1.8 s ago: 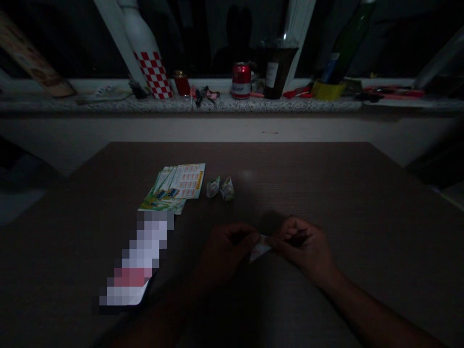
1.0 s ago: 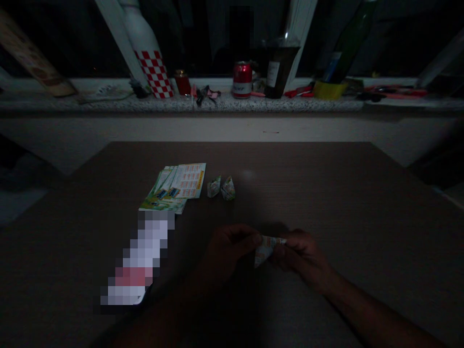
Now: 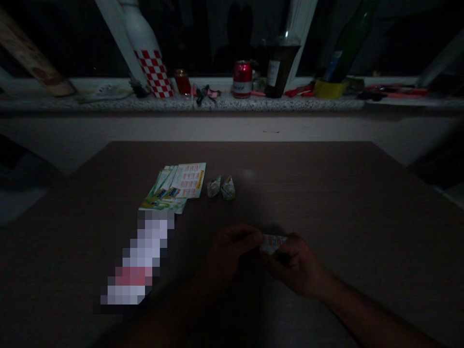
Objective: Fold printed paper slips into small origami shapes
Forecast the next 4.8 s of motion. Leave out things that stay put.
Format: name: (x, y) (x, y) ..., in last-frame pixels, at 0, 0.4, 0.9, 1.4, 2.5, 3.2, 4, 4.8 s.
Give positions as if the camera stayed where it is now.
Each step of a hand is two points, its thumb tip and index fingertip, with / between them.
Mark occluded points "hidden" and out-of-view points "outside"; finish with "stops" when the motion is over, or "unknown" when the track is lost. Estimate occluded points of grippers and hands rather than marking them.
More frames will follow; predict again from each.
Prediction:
folded printed paper origami boat: (271, 244) (260, 244) (270, 248) (274, 249) (263, 239) stops
left hand: (263, 236)/(261, 240) (258, 232)/(253, 237) (263, 237)/(260, 245) (267, 240)/(265, 251) (255, 231)/(250, 242) (264, 252)/(267, 225) (265, 248)/(274, 239) (266, 250)/(270, 243)
right hand: (258, 261)/(283, 275) (264, 250)/(268, 263) (268, 247)/(267, 246) (268, 247)/(271, 250) (272, 241)/(282, 242) (271, 245)/(268, 254) (260, 265)/(255, 249) (268, 253)/(263, 250)

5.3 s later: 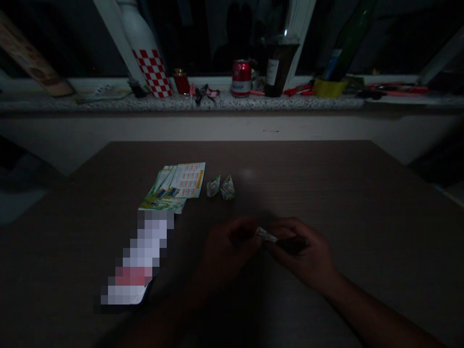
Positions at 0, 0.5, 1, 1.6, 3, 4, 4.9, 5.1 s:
folded printed paper origami boat: (266, 236) (264, 236) (266, 243) (266, 256) (268, 256) (263, 271) (264, 238) (266, 238)
left hand: (263, 240)/(260, 225) (263, 238)/(261, 236) (262, 235)/(263, 243) (268, 238)/(270, 266) (270, 230)/(268, 265) (273, 243)/(260, 267) (264, 229)/(262, 254) (269, 235)/(271, 261)
right hand: (268, 244)/(270, 232) (265, 243)/(261, 245) (268, 241)/(269, 262) (268, 250)/(278, 278) (268, 253)/(268, 275) (266, 261)/(272, 292) (269, 241)/(269, 267) (269, 240)/(269, 266)

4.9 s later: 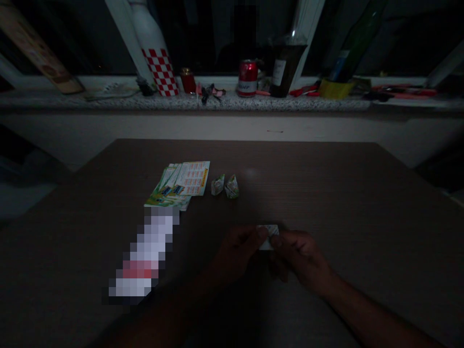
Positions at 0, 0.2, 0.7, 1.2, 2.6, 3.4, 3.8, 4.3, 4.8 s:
folded printed paper origami boat: (268, 237) (270, 237) (263, 230) (267, 240) (292, 243) (272, 243) (276, 252) (271, 252) (263, 238)
left hand: (269, 228)/(265, 253) (273, 233)/(274, 259) (267, 230)/(264, 241) (264, 234)/(259, 235) (290, 275)/(288, 279) (273, 237)/(268, 245) (277, 244)/(271, 253) (272, 243)/(265, 249) (256, 227)/(259, 234)
right hand: (273, 240)/(273, 266) (273, 239)/(272, 265) (278, 235)/(272, 242) (272, 238)/(272, 245) (296, 214)/(293, 223) (276, 240)/(284, 269) (279, 239)/(289, 269) (289, 230)/(288, 260) (275, 242)/(271, 242)

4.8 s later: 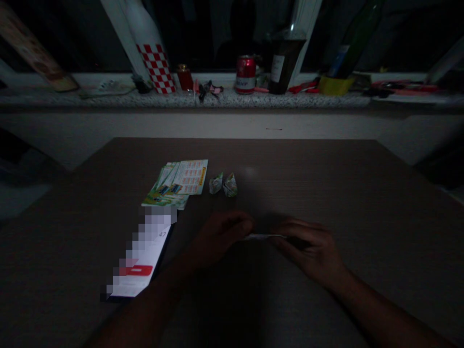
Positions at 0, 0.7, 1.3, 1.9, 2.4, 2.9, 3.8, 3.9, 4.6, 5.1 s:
folded printed paper origami boat: (261, 237) (265, 241) (267, 237) (265, 230) (271, 225) (268, 231) (266, 234) (266, 234) (259, 227) (240, 212)
left hand: (255, 226)/(257, 233) (268, 245)/(268, 244) (265, 233)/(271, 238) (258, 228)/(260, 235) (264, 236)/(266, 230) (264, 239)/(263, 238) (263, 238)/(262, 245) (267, 240)/(262, 245) (265, 236)/(263, 233) (240, 216)/(243, 219)
right hand: (274, 241)/(270, 241) (273, 242)/(274, 251) (274, 232)/(265, 235) (275, 227)/(266, 231) (271, 232)/(267, 226) (265, 235)/(264, 239) (270, 238)/(274, 233) (270, 239)/(279, 235) (266, 241)/(257, 231) (244, 226)/(234, 218)

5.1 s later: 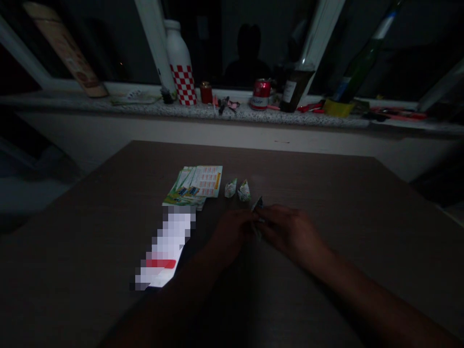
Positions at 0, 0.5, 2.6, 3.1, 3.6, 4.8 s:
folded printed paper origami boat: (257, 214) (246, 188) hidden hidden hidden (247, 192)
green and white printed paper slip: (205, 182) (205, 182) (205, 182) (207, 181) (230, 186) (269, 238)
left hand: (258, 217)/(260, 220) (233, 199)/(234, 188) (207, 199)/(208, 196) (199, 196)/(200, 191) (215, 190)/(214, 178) (259, 248)/(269, 247)
right hand: (260, 226)/(251, 218) (245, 192)/(244, 194) unknown

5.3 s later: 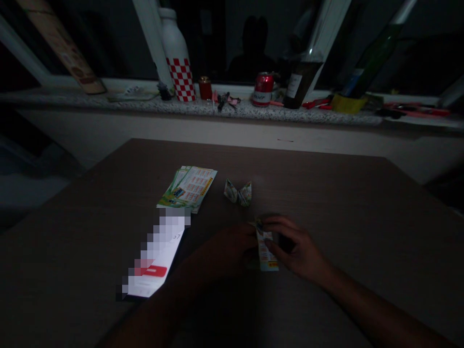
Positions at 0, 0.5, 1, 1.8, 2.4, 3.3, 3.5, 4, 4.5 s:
left hand: (254, 252)/(265, 254) (243, 240)/(251, 234) (251, 242)/(255, 232) (251, 238)/(254, 231) (250, 237)/(254, 229) (248, 239)/(248, 238) stops
right hand: (268, 242)/(260, 232) (271, 242)/(265, 237) (274, 244)/(269, 242) (270, 243)/(266, 239) stops

